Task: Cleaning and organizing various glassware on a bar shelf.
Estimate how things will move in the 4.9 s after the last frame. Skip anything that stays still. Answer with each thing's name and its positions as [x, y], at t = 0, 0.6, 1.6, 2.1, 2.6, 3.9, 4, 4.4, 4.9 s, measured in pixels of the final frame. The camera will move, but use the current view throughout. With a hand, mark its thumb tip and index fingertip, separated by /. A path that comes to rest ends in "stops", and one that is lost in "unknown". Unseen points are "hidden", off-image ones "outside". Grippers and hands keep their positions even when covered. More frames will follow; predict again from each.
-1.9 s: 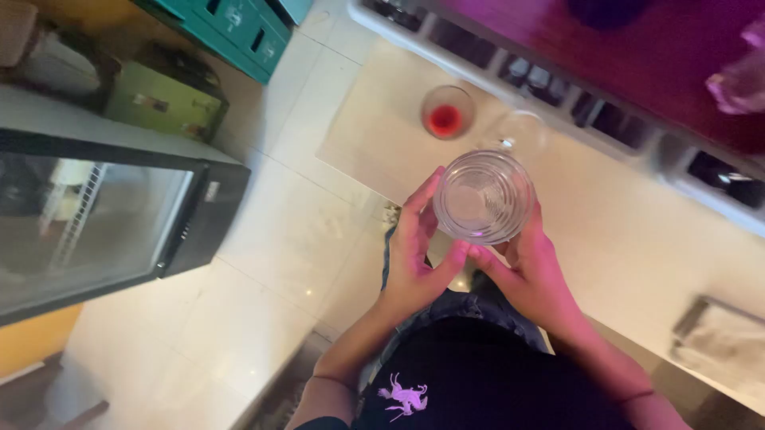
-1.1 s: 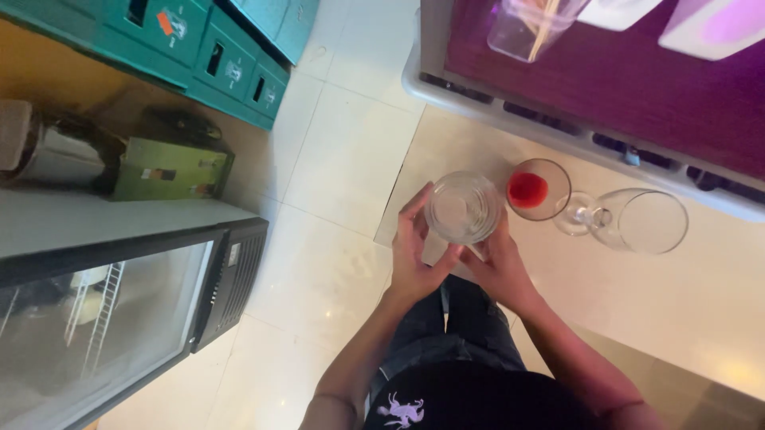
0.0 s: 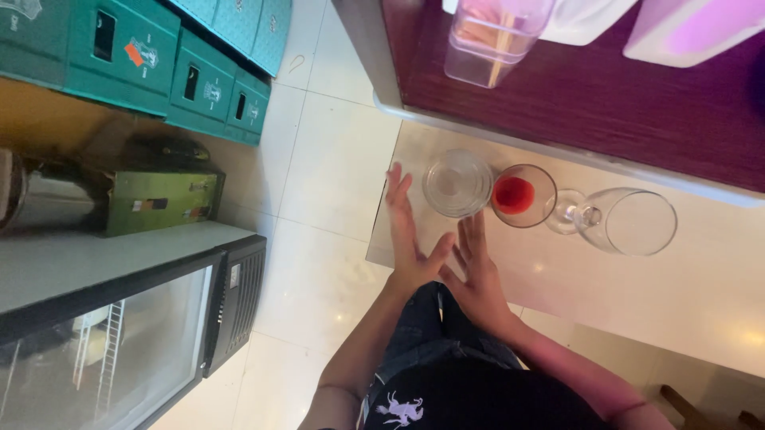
left hand: [454, 233]/[406, 176] [548, 363]/[541, 297] outside outside outside outside outside outside outside
right hand: [441, 267]/[481, 208] [549, 325]/[647, 283] outside outside outside outside outside outside outside

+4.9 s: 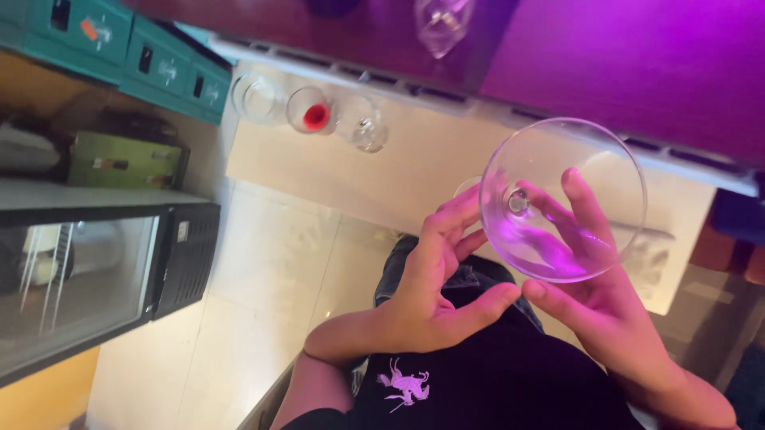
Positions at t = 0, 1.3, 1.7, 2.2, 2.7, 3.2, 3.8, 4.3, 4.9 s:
martini glass: [550, 199] [440, 126] [434, 109] [441, 122] stops
left hand: [511, 293]/[476, 201] [450, 209]/[437, 172] [453, 201]/[438, 159] [463, 253]/[466, 217] [543, 243]/[555, 216] [635, 210]/[645, 182] [705, 39]/outside [720, 10]/outside [725, 51]/outside
right hand: [527, 289]/[572, 176] [467, 206]/[486, 150] [466, 195]/[486, 140] [479, 206]/[519, 154] [577, 242]/[639, 161] [648, 224]/[725, 128] [722, 73]/outside [722, 11]/outside [721, 32]/outside

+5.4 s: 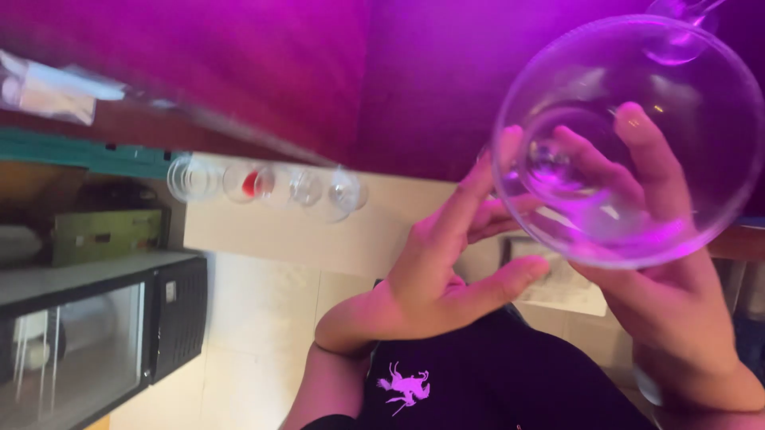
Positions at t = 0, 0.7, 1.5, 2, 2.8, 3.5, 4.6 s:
margarita glass: [604, 146] [388, 284] [371, 225] [401, 199] [366, 194] stops
margarita glass: [691, 21] [691, 21] [691, 21] [691, 21] [691, 21] [691, 21] outside
left hand: [537, 271]/[493, 148] [400, 356]/[361, 273] [387, 272]/[360, 228] [411, 246]/[385, 204] [425, 317]/[442, 265] [558, 255]/[573, 204] [634, 76]/outside
right hand: [562, 249]/[625, 110] [430, 345]/[412, 244] [395, 269]/[400, 202] [416, 247]/[423, 184] [458, 261]/[448, 228] [615, 246]/[680, 157] [614, 86]/outside

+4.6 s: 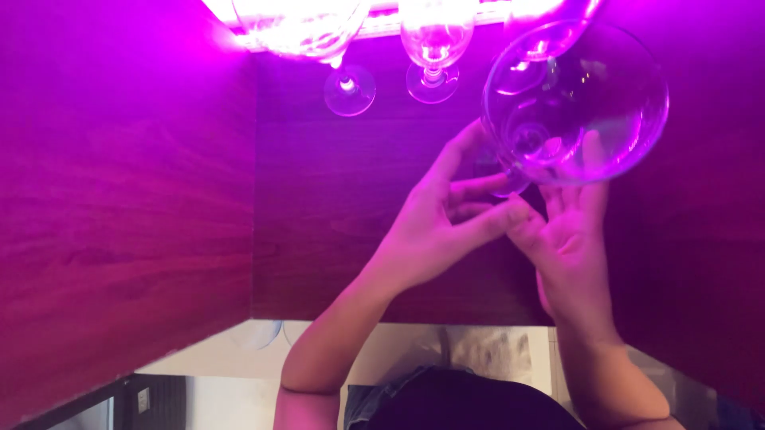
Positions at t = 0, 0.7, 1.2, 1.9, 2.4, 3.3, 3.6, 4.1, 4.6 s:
margarita glass: [564, 110] [561, 142] [469, 286] [422, 396] [429, 351] [412, 307] [411, 305] [395, 325] [395, 325]
left hand: [515, 214]/[477, 117] [508, 243]/[483, 135] [435, 373]/[411, 251] outside/[407, 347] [414, 375]/[412, 332] [409, 334]/[400, 299] [408, 330]/[398, 297] [420, 401]/[429, 371] [408, 389]/[409, 333]
right hand: [509, 213]/[595, 130] [495, 248]/[590, 160] [455, 360]/[535, 251] outside/[493, 339] [439, 382]/[466, 325] [426, 339]/[442, 284] [427, 338]/[440, 282] [458, 370]/[456, 329] [468, 389]/[496, 291]

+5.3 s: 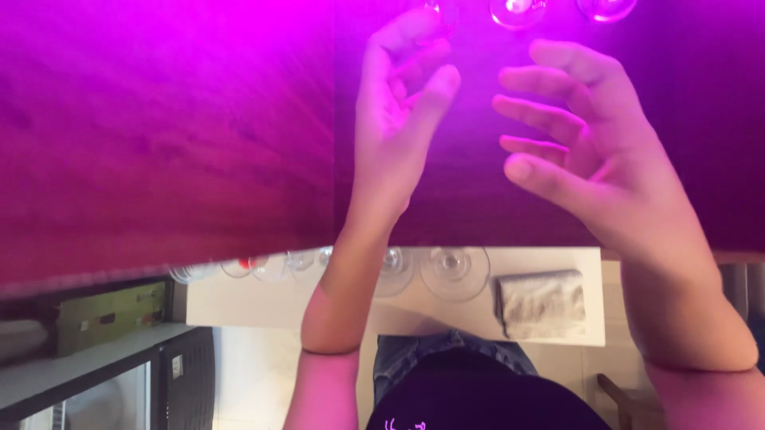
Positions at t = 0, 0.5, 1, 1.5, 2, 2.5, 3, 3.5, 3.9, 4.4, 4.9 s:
margarita glass: [435, 12] [435, 12] outside [475, 18] [494, 214] [465, 363] [393, 365] [365, 320] [369, 308] [279, 311] [279, 311]
left hand: [459, 80]/[432, 30] outside outside [420, 71]/[403, 31] [445, 362]/[393, 212] outside/[384, 357] outside/[347, 370] [333, 364]/[328, 329] [335, 347]/[332, 319] [336, 353]/[319, 317] [344, 379]/[316, 327]
right hand: [508, 167]/[535, 47] [460, 58]/outside [453, 52]/outside [467, 119]/outside [494, 336]/[539, 191] outside/[502, 332] outside/[410, 341] [377, 371]/[380, 304] [379, 355]/[383, 294] [382, 365]/[402, 292] [397, 382]/[430, 300]

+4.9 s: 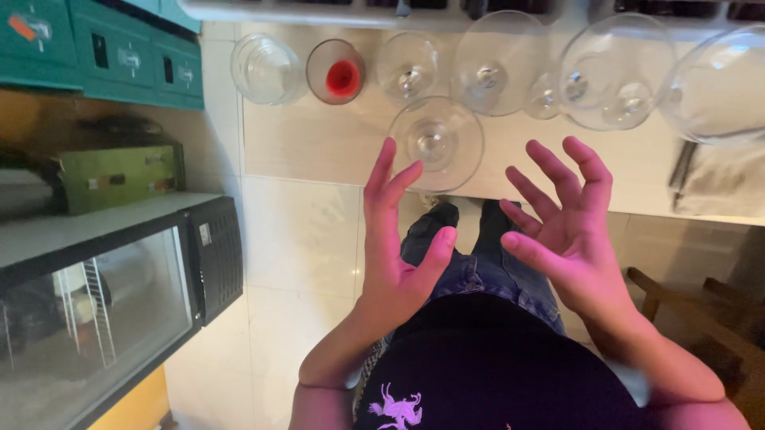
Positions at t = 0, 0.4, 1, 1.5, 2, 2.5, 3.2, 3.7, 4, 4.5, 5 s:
tall stemmed tulip glass: hidden hidden hidden hidden hidden hidden hidden hidden [703, 291] [325, 334] [324, 199]
left hand: [449, 234]/[415, 166] [544, 241]/[546, 202] outside unknown
right hand: [508, 242]/[571, 140] [640, 231]/[726, 139] outside unknown

